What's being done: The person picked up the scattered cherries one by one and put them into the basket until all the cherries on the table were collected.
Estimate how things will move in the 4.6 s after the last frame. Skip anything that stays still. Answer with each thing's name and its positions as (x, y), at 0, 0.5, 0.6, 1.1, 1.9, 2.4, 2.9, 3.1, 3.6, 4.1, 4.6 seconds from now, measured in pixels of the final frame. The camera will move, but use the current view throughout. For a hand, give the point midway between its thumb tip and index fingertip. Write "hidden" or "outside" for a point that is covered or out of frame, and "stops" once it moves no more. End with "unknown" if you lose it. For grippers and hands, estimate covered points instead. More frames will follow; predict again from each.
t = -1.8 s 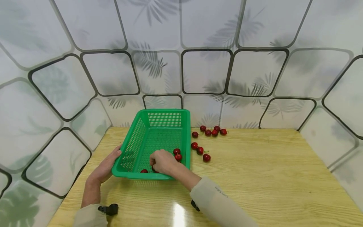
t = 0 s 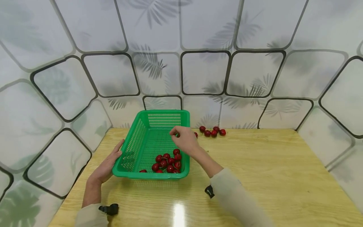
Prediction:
red cherry: (199, 150) (199, 150) (199, 150) (199, 150) (201, 149) (201, 145) (198, 131) (192, 131) (173, 136) (164, 143) (166, 148)
right hand: (171, 135) (205, 134) (208, 138) (209, 151) (209, 153) (210, 146) (209, 134) (203, 133) (185, 136) (173, 142) (175, 147)

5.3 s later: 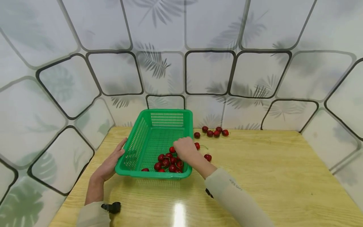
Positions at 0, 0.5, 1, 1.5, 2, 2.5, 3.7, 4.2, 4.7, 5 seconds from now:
right hand: (180, 150) (179, 148) (178, 148) (178, 148) (173, 144) (191, 137) (215, 153) (214, 149) (207, 148) (208, 149)

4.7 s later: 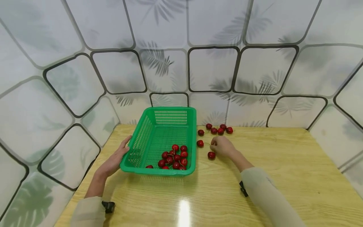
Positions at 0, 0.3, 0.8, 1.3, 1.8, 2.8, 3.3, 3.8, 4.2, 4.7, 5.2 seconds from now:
red cherry: (200, 144) (200, 144) (208, 141) (189, 136) (184, 139) (181, 142) stops
right hand: (211, 146) (212, 147) (213, 135) (196, 128) (187, 133) (185, 142) (184, 142) (198, 124) (222, 136) (215, 147) (213, 153)

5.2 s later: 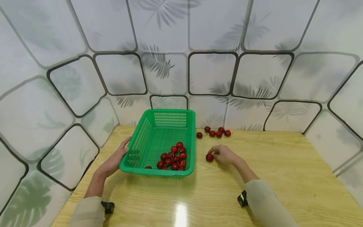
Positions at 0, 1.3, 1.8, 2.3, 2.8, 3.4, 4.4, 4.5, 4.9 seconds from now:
red cherry: (209, 158) (214, 152) (210, 150) (195, 143) (174, 144) (162, 155) (160, 163) stops
right hand: (211, 155) (219, 153) (214, 149) (199, 142) (178, 144) (163, 154) (166, 161) stops

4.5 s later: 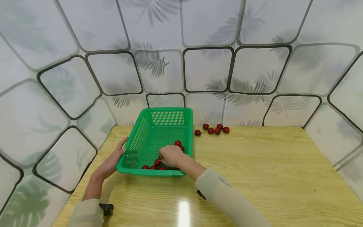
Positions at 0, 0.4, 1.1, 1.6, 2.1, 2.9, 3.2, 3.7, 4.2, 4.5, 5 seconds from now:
red cherry: (226, 130) (226, 130) (226, 130) (226, 130) (226, 130) (226, 130) (226, 130) (226, 130) (230, 131) (230, 131) (216, 122)
right hand: (163, 161) (162, 160) (160, 154) (173, 136) (213, 129) (231, 133) (234, 130) (232, 134) (231, 135) (234, 131) (221, 123)

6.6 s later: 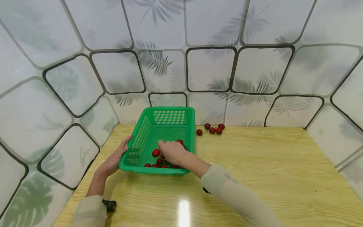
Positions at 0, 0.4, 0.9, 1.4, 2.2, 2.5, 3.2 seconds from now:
right hand: (163, 151) (164, 154) (164, 157) (166, 154) (164, 161) (163, 162) (164, 158)

